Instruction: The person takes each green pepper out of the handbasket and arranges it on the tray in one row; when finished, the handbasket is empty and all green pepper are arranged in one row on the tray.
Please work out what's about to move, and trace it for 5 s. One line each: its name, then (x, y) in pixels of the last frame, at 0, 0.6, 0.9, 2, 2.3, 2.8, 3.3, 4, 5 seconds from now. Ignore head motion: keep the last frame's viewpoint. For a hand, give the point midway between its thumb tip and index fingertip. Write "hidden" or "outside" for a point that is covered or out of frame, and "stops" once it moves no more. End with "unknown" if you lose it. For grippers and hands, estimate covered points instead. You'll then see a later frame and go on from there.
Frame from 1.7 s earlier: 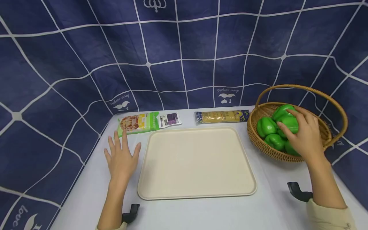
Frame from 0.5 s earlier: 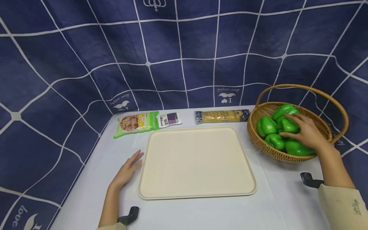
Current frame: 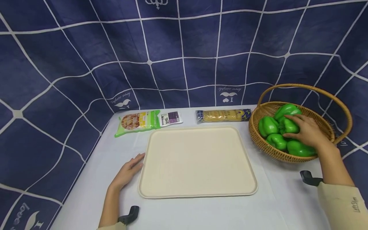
green bell pepper: (289, 125) (294, 122) (289, 122) (197, 121) (188, 127) (177, 135) (157, 138) (149, 140) (150, 141)
right hand: (286, 125) (294, 119) (290, 121) (197, 121) (187, 125) (175, 131) (153, 135) (144, 137) (147, 136)

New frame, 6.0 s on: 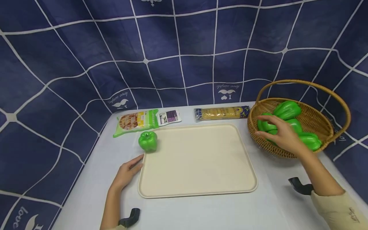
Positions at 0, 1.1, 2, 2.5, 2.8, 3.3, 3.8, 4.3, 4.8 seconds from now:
green bell pepper: (309, 142) (300, 142) (299, 142) (300, 139) (294, 130) (274, 125) (245, 120) (213, 129) (186, 130)
right hand: (257, 126) (294, 137) (293, 140) (293, 135) (287, 128) (271, 124) (249, 122) (213, 131) (184, 131)

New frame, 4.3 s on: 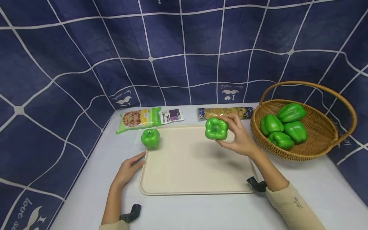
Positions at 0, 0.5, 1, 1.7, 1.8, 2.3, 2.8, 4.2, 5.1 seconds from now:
green bell pepper: (217, 128) (189, 129) (177, 135) (169, 137) stops
right hand: (216, 130) (187, 129) (175, 134) (167, 134) (166, 135) (165, 135) (170, 135) (281, 134) (279, 140)

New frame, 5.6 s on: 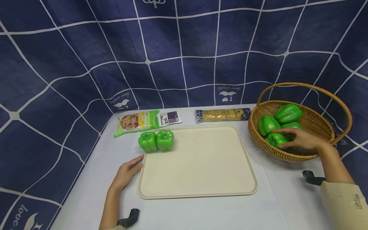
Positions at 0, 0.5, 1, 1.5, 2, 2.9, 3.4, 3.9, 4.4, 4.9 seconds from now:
green bell pepper: (278, 141) (277, 140) (276, 129) (266, 117) (223, 123) (190, 137) (184, 138) stops
right hand: (276, 141) (278, 139) (282, 124) (272, 114) (227, 123) (189, 136) (184, 135) stops

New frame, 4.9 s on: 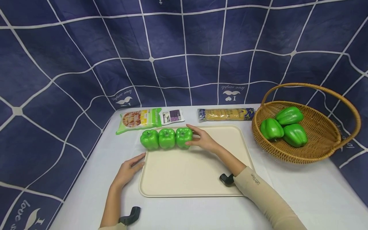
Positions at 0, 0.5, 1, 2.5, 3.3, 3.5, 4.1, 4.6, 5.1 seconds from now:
green bell pepper: (289, 116) (289, 116) (289, 116) (288, 116) (290, 116) (290, 115) (289, 112) (278, 120) (238, 122)
right hand: (184, 134) (208, 129) (269, 107) (292, 110) (292, 110) (292, 109) (291, 106) (272, 122) (232, 125)

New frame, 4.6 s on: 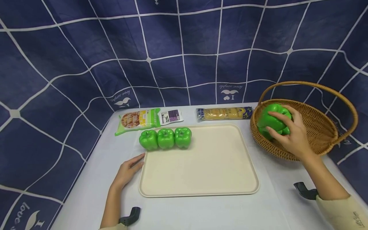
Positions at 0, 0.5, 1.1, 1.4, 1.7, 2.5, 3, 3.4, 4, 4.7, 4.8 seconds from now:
green bell pepper: (275, 118) (235, 120) (207, 128) (205, 135) (201, 137) stops
right hand: (270, 120) (229, 124) (205, 127) (201, 135) (197, 137) (196, 137) (211, 132) (259, 119) (276, 119) (272, 125) (272, 126)

